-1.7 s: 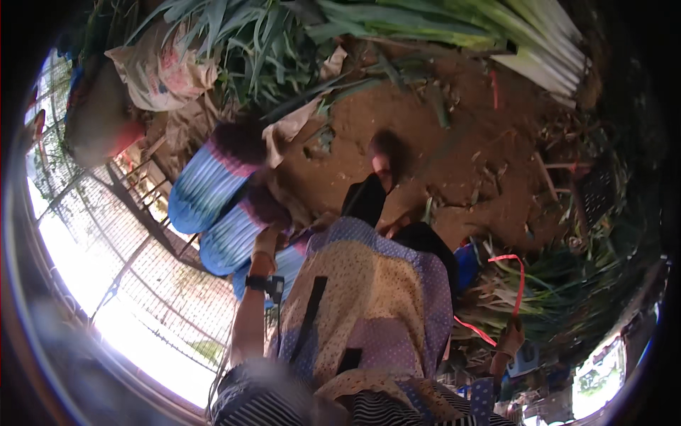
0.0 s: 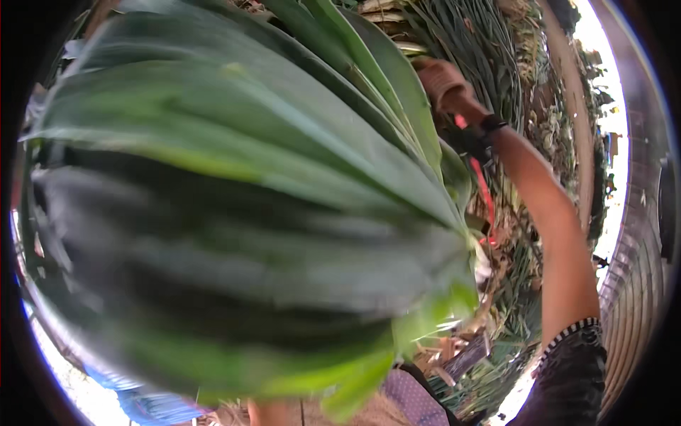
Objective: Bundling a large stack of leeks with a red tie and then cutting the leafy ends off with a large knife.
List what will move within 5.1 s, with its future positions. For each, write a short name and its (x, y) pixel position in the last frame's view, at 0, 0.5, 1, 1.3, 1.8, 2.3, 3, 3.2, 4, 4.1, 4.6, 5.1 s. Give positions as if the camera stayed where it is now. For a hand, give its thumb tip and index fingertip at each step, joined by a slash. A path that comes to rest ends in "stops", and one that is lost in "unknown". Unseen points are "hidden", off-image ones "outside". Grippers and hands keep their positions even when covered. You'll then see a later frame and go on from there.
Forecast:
red plastic tie: (482, 186) hidden hidden hidden hidden (467, 151) (403, 184) (390, 182) (393, 89) (395, 84) (398, 120) (387, 136)
left hand: (261, 296)/(269, 298) (258, 282)/(266, 283) (255, 263)/(263, 264) (254, 257)/(262, 258) (245, 270)/(255, 272) (189, 362)/(204, 362) (310, 345)/(317, 340) (307, 345)/(304, 338) outside outside (430, 369)/(422, 365) (359, 276)/(366, 267)
right hand: (424, 82)/(419, 74) (437, 155)/(434, 148) (429, 151)/(428, 145) (434, 169)/(434, 164) (424, 148)/(426, 142) (422, 86)/(420, 77) (395, 237)/(406, 237) (391, 241)/(405, 246) (381, 76)/(377, 78) (371, 66)/(370, 69) (377, 154)/(376, 150) (406, 169)/(392, 170)

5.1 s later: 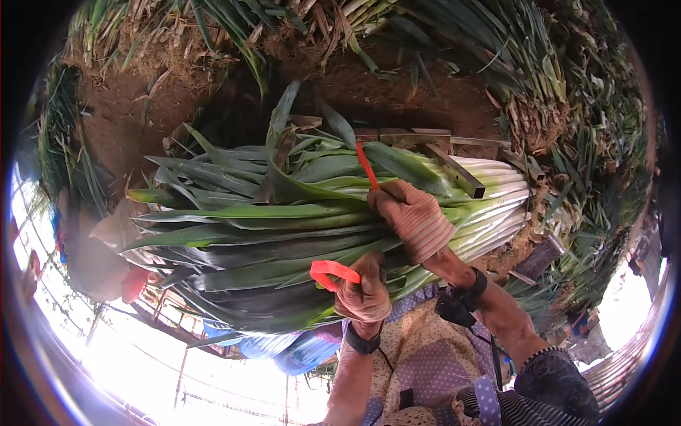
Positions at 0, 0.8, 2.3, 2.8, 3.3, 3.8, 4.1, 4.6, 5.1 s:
red plastic tie: (366, 166) (382, 181) (402, 188) (405, 199) (404, 171) (402, 167) (438, 232) (406, 209) (380, 214)
left hand: (370, 264)/(373, 257) (383, 272)/(376, 254) (412, 247)/(407, 222) (417, 246)/(411, 237) (415, 259)/(412, 224) (424, 259)/(413, 231) (419, 251)/(416, 228) (415, 246)/(409, 225) (394, 258)/(381, 245)
right hand: (378, 199)/(374, 194) (397, 225)/(395, 220) (282, 143)/(270, 112) (279, 155)/(275, 143) (288, 253)/(264, 225) (288, 254)/(264, 235) (270, 236)/(257, 224) (251, 230)/(225, 223) (355, 152)/(340, 125)

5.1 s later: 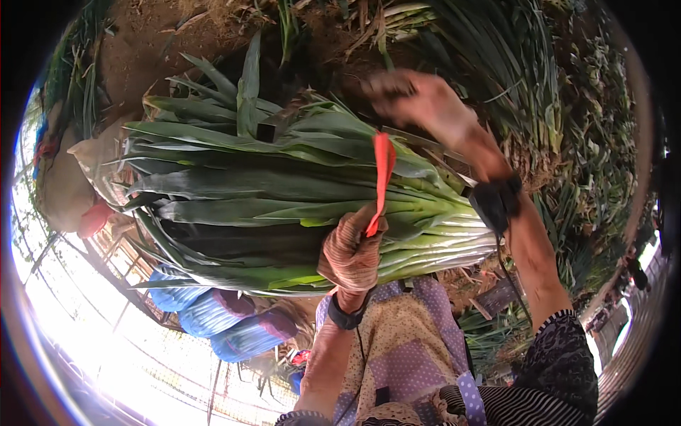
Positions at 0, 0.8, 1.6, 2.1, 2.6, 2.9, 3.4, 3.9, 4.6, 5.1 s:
red plastic tie: (382, 176) (374, 85) (387, 156) (390, 180) (387, 179) (394, 177) (398, 200) (398, 158) (388, 204) (388, 191)
left hand: (384, 225)/(375, 207) (262, 332)/(264, 331) (339, 306)/(351, 302) (357, 242)/(365, 213) (396, 238)/(399, 217) (406, 246)/(405, 220) (400, 248)/(404, 226) (387, 241)/(388, 230) (386, 242)/(390, 231) (390, 247)/(385, 239)
right hand: (376, 109)/(367, 87) (373, 37)/(361, 32) (394, 221)/(399, 204) (387, 281)/(381, 260) (382, 112)/(378, 94) (340, 99)/(360, 105) (338, 117)/(330, 77) (293, 162)/(288, 125) (378, 164)/(375, 137) (433, 130)/(434, 115)

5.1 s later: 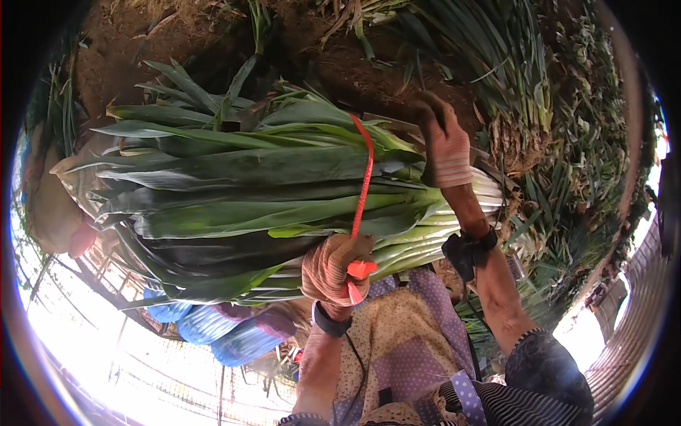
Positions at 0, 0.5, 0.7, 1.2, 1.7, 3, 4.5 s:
red plastic tie: (365, 186) (367, 180) (374, 196) (373, 198) (354, 224) (371, 207) (355, 224)
left hand: (372, 248)/(365, 240) (347, 235)/(350, 235) (370, 235)/(355, 223) (388, 260)/(392, 249) (348, 230)/(341, 219) (346, 244)/(341, 241) (367, 254)/(360, 253)
right hand: (410, 115)/(410, 99) (396, 176)/(399, 138) (361, 233)/(355, 193) (408, 249)/(402, 221) (367, 191)/(355, 180) (368, 239)/(359, 227) (327, 124)/(325, 111)

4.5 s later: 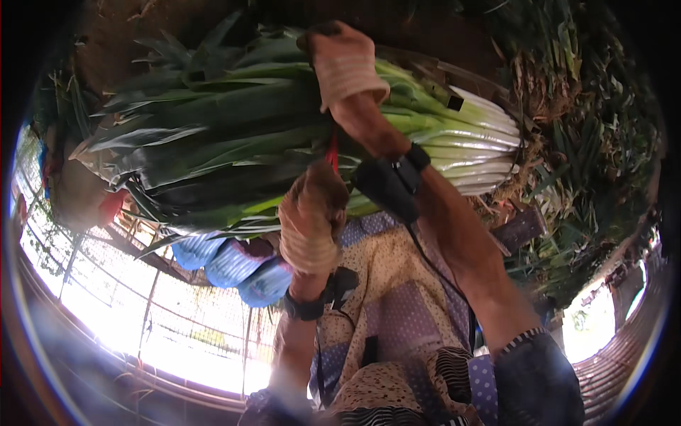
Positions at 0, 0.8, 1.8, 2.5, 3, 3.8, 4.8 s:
red plastic tie: (333, 152) (313, 128) (325, 141) (328, 145) (316, 118) (326, 134) (324, 115)
left hand: (339, 182)/(333, 182) (330, 151)/(314, 133) (313, 143)/(317, 167) (313, 186)/(325, 215) (279, 188)/(303, 216) (282, 187)/(308, 215) (228, 180)/(257, 210)
right hand: (304, 54)/(302, 42) (297, 43)/(291, 33) (321, 48)/(318, 45) (333, 50)/(329, 44) (380, 24)/(383, 8) (341, 37)/(334, 36) (339, 63)/(328, 49)

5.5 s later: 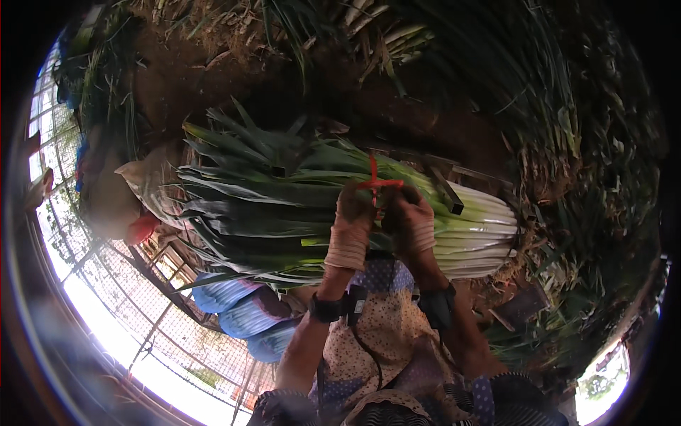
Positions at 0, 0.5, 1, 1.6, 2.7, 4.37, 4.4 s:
red plastic tie: (373, 181) (376, 175) (379, 155) (376, 213) (367, 214) stops
left hand: (375, 213)/(366, 185) (380, 215)/(381, 203) (378, 224)/(381, 209) (365, 226)/(372, 213) (369, 199)/(365, 191) (349, 238)/(348, 230) (343, 238)/(342, 227)
right hand: (393, 190)/(390, 189) (393, 186)/(391, 182) (367, 195)/(369, 171) (402, 234)/(404, 223) (372, 198)/(364, 186) (398, 193)/(395, 178) (407, 192)/(406, 175)

